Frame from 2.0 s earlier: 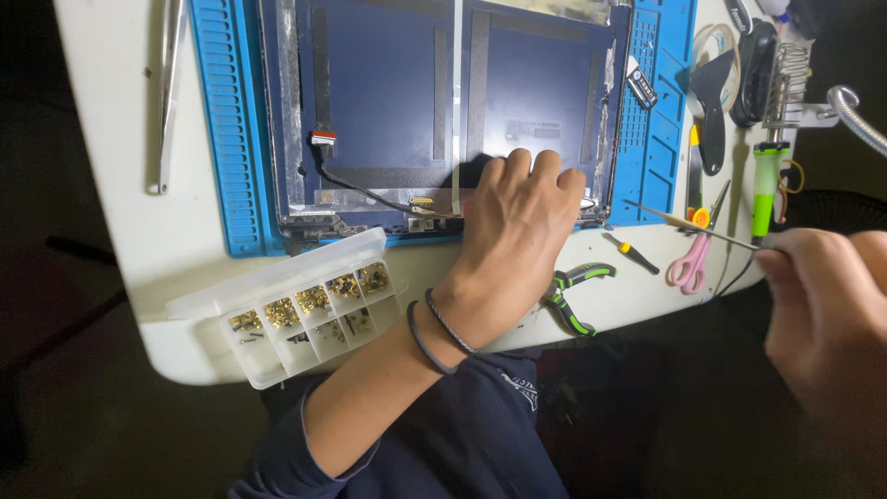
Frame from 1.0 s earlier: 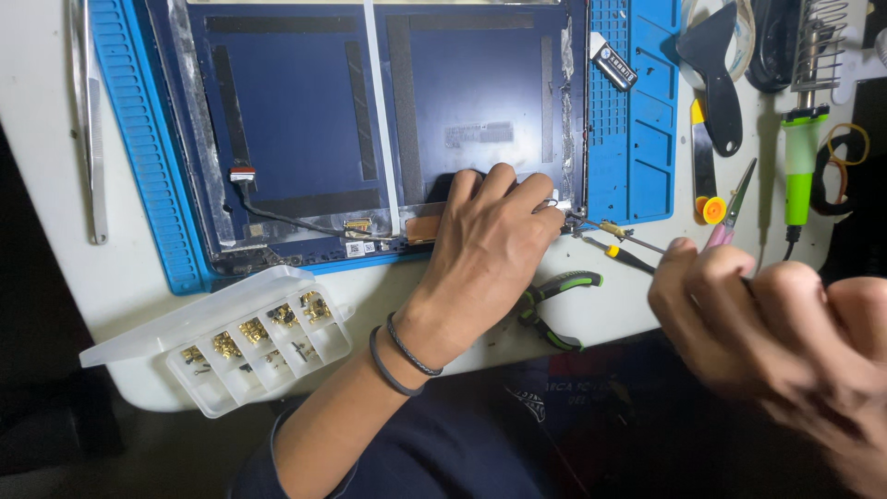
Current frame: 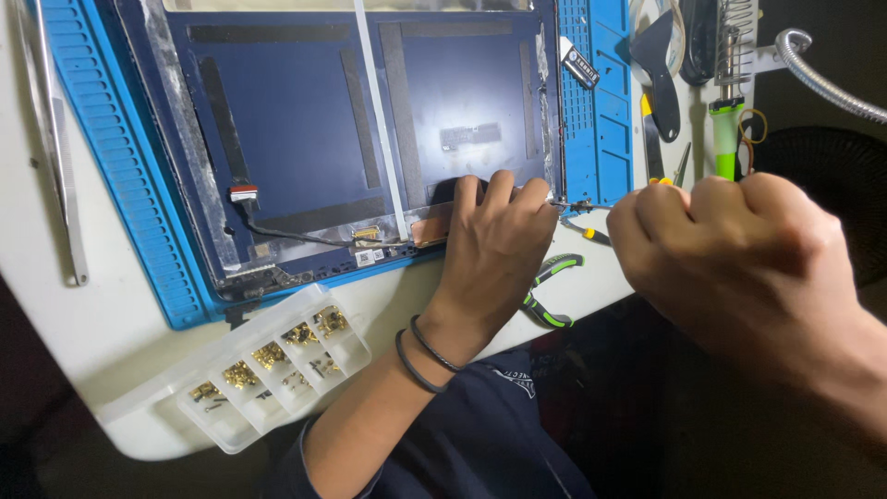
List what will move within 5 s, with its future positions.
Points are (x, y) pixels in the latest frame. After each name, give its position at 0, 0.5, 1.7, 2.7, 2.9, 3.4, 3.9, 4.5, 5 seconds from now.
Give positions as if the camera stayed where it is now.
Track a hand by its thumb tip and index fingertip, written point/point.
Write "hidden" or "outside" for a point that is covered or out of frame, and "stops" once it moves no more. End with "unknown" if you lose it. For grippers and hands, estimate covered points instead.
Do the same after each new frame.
long screwdriver with dark handle: (596, 207) (718, 206) (564, 246) (686, 190) (704, 192) (660, 201) (582, 338) (562, 349) (582, 355)
metal laptop hinge: hidden hidden (547, 209) (608, 214) (609, 224) (595, 255) (571, 277) (557, 284) (557, 290)
left hand: (521, 202)/(530, 243) (531, 198)/(536, 231) (536, 227)/(535, 215) (542, 232)/(539, 216) (570, 235)/(568, 229) (605, 241)/(608, 236) (559, 280)/(567, 277) (551, 281)/(548, 286) (551, 287)/(552, 297)
right hand: (709, 198)/(684, 257) (749, 214)/(754, 223) (600, 235)/(569, 213) (633, 205)/(622, 199) (636, 218)/(619, 214) (605, 247)/(589, 242) (591, 288)/(585, 279) (558, 296)/(571, 288) (565, 307)/(568, 297)

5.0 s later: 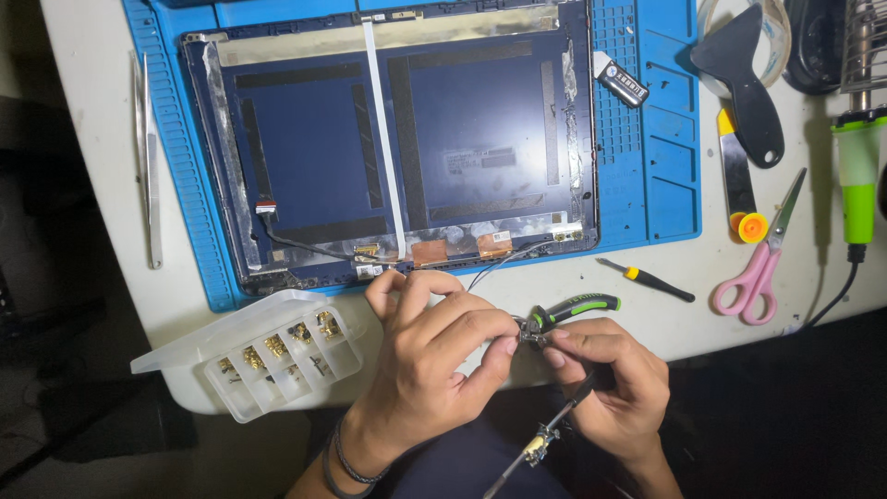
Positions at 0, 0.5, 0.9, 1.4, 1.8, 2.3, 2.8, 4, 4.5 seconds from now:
long screwdriver with dark handle: (563, 413) (545, 414) (521, 405) (643, 392) (665, 355) (559, 440) (573, 419) (598, 391) (639, 330)
metal laptop hinge: (532, 333) (531, 330) (527, 330) (541, 351) (537, 365) (517, 363) (511, 359) (509, 356) (516, 362)
left hand: (506, 329)/(508, 340) (512, 332)/(506, 334) (503, 332)/(501, 336) (521, 332)/(516, 339) (521, 326)/(536, 328) (480, 329)/(501, 328) (484, 323)/(500, 329) (484, 322)/(495, 328) (500, 331)/(507, 323)
right hand: (554, 354)/(559, 344) (551, 353)/(555, 345) (553, 355)/(552, 339) (558, 364)/(556, 350) (562, 369)/(556, 357) (527, 389)/(525, 371) (526, 381)/(523, 366) (523, 377)/(517, 362) (541, 366)/(529, 360)

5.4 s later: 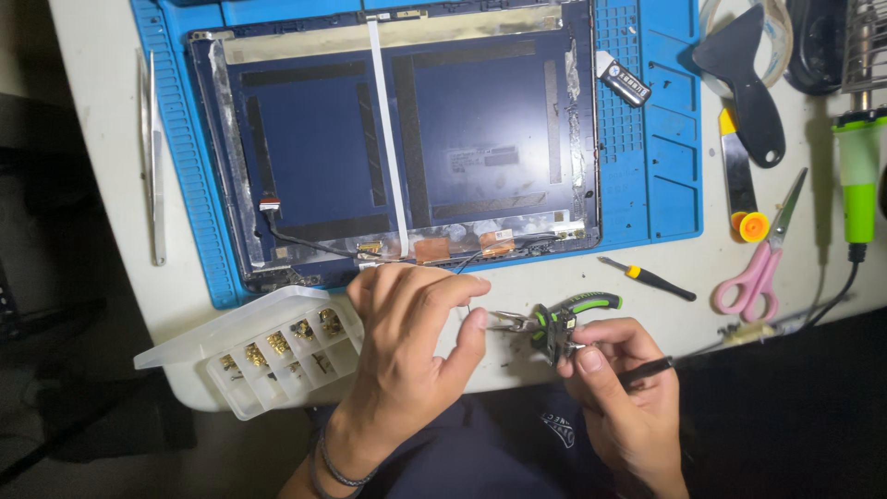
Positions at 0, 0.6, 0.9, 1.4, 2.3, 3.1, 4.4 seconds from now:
long screwdriver with dark handle: (693, 353) (579, 416) (564, 424) (563, 419) (614, 421) (569, 428) (757, 326)
metal laptop hinge: (561, 340) (540, 347) (534, 343) (536, 347) (535, 384) (510, 402) (665, 290)
left hand: (476, 310)/(480, 289) (516, 337)/(529, 336) (501, 324)/(524, 322) (503, 328)/(521, 333) (490, 373)/(506, 361) (454, 379)/(472, 383) (547, 330)/(592, 305)
right hand: (584, 358)/(579, 340) (561, 371)/(556, 356) (553, 375)/(547, 359) (554, 371)/(546, 359) (556, 397)/(549, 381) (531, 399)/(524, 390) (674, 313)/(684, 300)

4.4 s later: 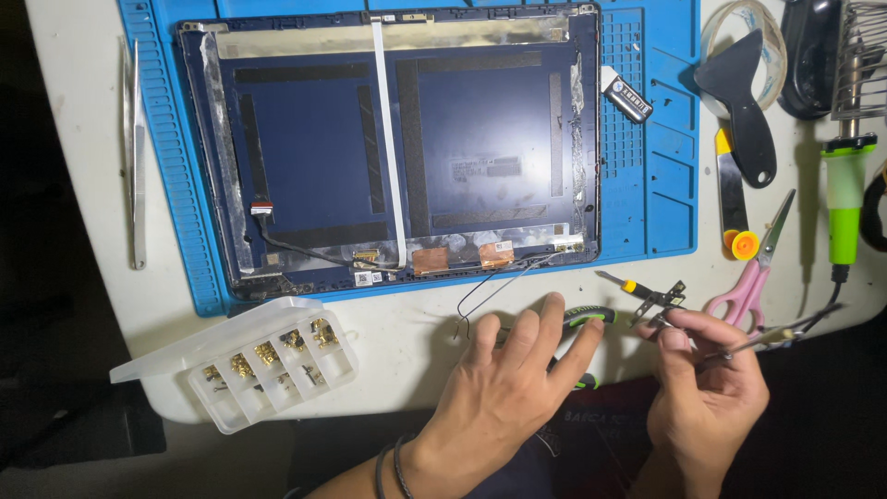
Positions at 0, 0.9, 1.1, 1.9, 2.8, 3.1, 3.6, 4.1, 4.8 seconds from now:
long screwdriver with dark handle: (748, 344) (789, 350) (807, 357) (746, 426) (634, 389) (526, 418) (529, 421) (542, 391) (550, 332)
metal laptop hinge: (660, 305) (711, 321) (728, 330) (610, 403) (590, 346) (559, 342) (569, 345) (561, 324) (562, 281)
green and black pliers: (554, 333) (584, 335) (589, 332) (603, 303) (529, 381) (522, 384) (521, 389) (510, 375) (434, 352)
left hand: (547, 345)/(592, 321) (608, 377)/(592, 382) (599, 383)/(594, 378) (566, 411)/(575, 353) (500, 398)/(532, 360) (500, 397)/(531, 364) (496, 402)/(523, 378) (491, 387)/(503, 369) (411, 369)/(424, 354)
right hand: (668, 328)/(678, 316) (715, 339)/(723, 334) (733, 343)/(735, 340) (628, 400)/(641, 400) (594, 360)/(609, 335) (548, 369)/(569, 353) (602, 366)/(580, 357) (573, 339)/(577, 335) (572, 309)/(577, 297)

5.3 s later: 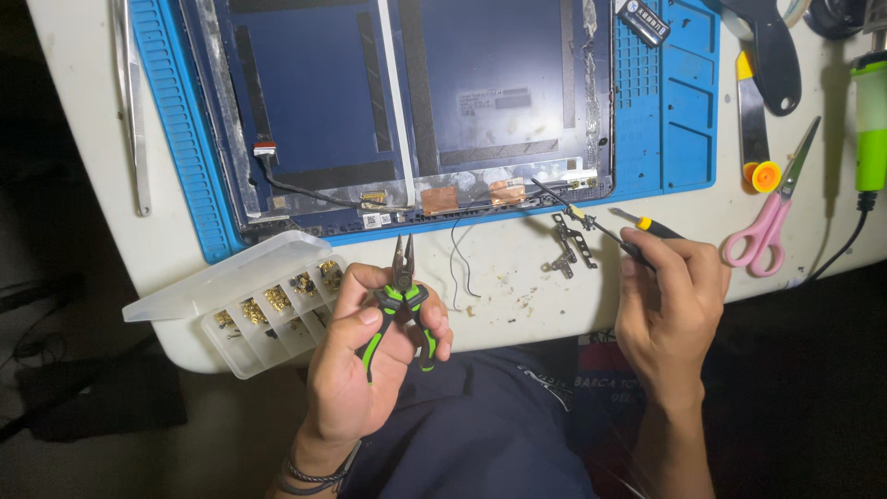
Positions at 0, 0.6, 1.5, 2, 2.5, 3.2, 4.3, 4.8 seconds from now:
green and black pliers: (401, 299) (391, 312) (527, 371) (512, 335) (496, 311) (506, 311) (514, 328) (513, 343)
left hand: (378, 318)/(396, 300) (367, 331)/(389, 313) (520, 394)/(538, 350) (517, 362)/(519, 322) (513, 331)/(494, 306) (518, 326)/(507, 298) (516, 351)/(518, 324) (512, 361)/(513, 342)
right hand: (633, 259)/(630, 233) (499, 361)/(476, 347) (580, 335)/(618, 316) (557, 333)/(591, 331) (529, 341)/(547, 333) (533, 335)/(534, 321) (558, 306)/(561, 301) (563, 323)/(579, 308)

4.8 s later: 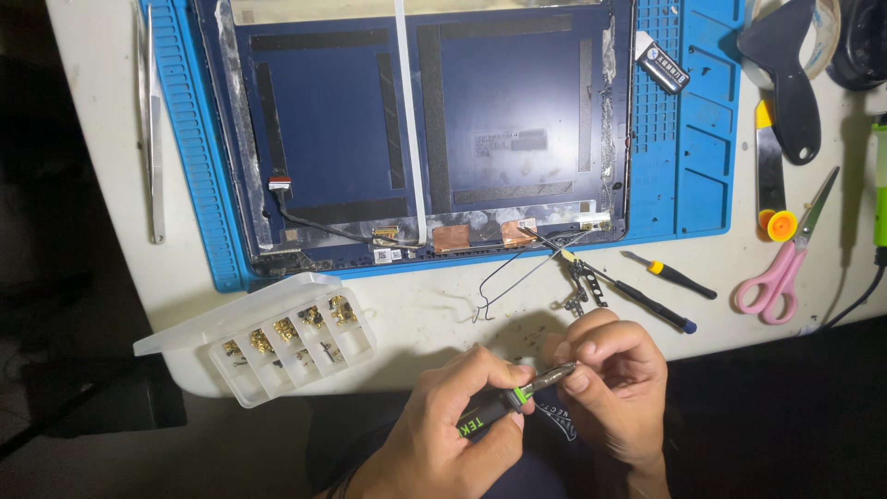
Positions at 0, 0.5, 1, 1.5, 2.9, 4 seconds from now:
long screwdriver with dark handle: (608, 279) (608, 279) (609, 278) (642, 305) (522, 82) (522, 82)
metal laptop hinge: (583, 287) (583, 287) (583, 287) (614, 314) (496, 94) (496, 94)
green and black pliers: (520, 395) (517, 394) (492, 375) (476, 372) (492, 356) (479, 371)
left hand: (517, 413)/(519, 394) (518, 413)/(513, 397) (490, 399)/(486, 381) (474, 397)/(471, 383) (491, 381)/(500, 343) (475, 397)/(478, 363)
right hand: (570, 374)/(587, 358) (581, 366)/(574, 344) (619, 300)/(630, 278) (679, 312)/(673, 306) (737, 306)/(755, 289) (736, 258)/(730, 262)

